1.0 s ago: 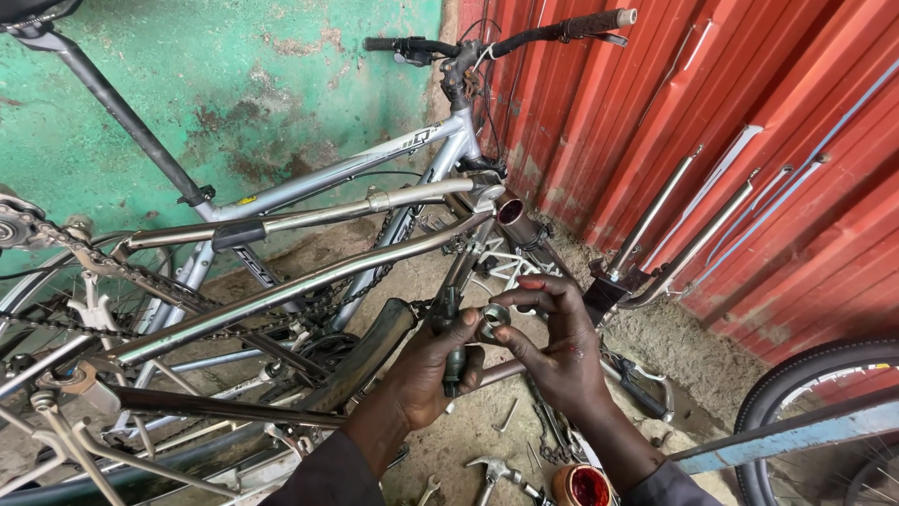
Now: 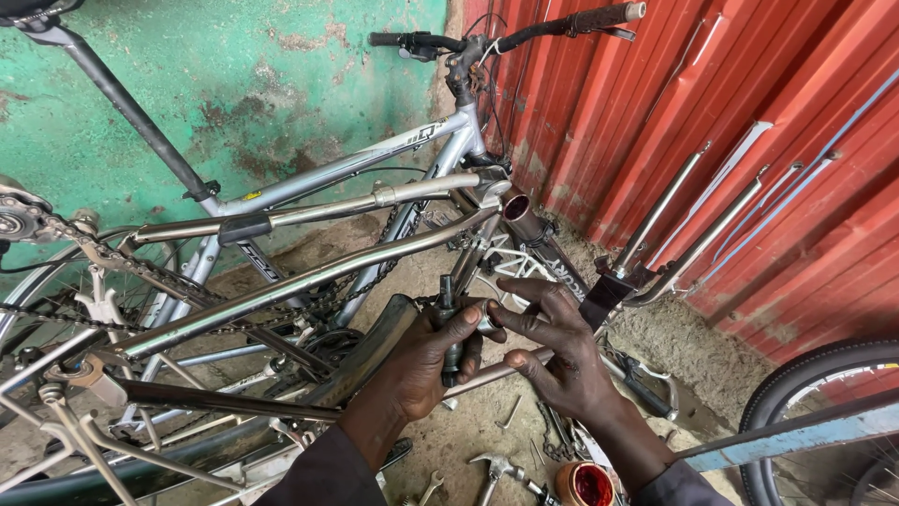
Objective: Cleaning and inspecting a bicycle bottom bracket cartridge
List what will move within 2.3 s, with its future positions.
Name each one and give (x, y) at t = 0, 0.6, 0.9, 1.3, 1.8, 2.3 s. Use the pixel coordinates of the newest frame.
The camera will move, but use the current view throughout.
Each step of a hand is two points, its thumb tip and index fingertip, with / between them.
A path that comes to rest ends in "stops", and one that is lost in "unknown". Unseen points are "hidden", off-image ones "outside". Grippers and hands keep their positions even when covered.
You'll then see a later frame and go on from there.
dark metal bottom bracket spindle: (449, 332) (452, 334) (446, 330) (445, 327) (436, 316) (435, 315)
left hand: (475, 313)/(492, 309) (470, 307)/(485, 320) (461, 305)/(480, 309) (466, 310)/(482, 312) (476, 329)/(483, 291) (482, 343)/(476, 296)
right hand: (505, 356)/(485, 319) (495, 373)/(486, 303) (484, 380)/(476, 310) (493, 378)/(480, 336) (500, 364)/(483, 329) (493, 343)/(491, 338)

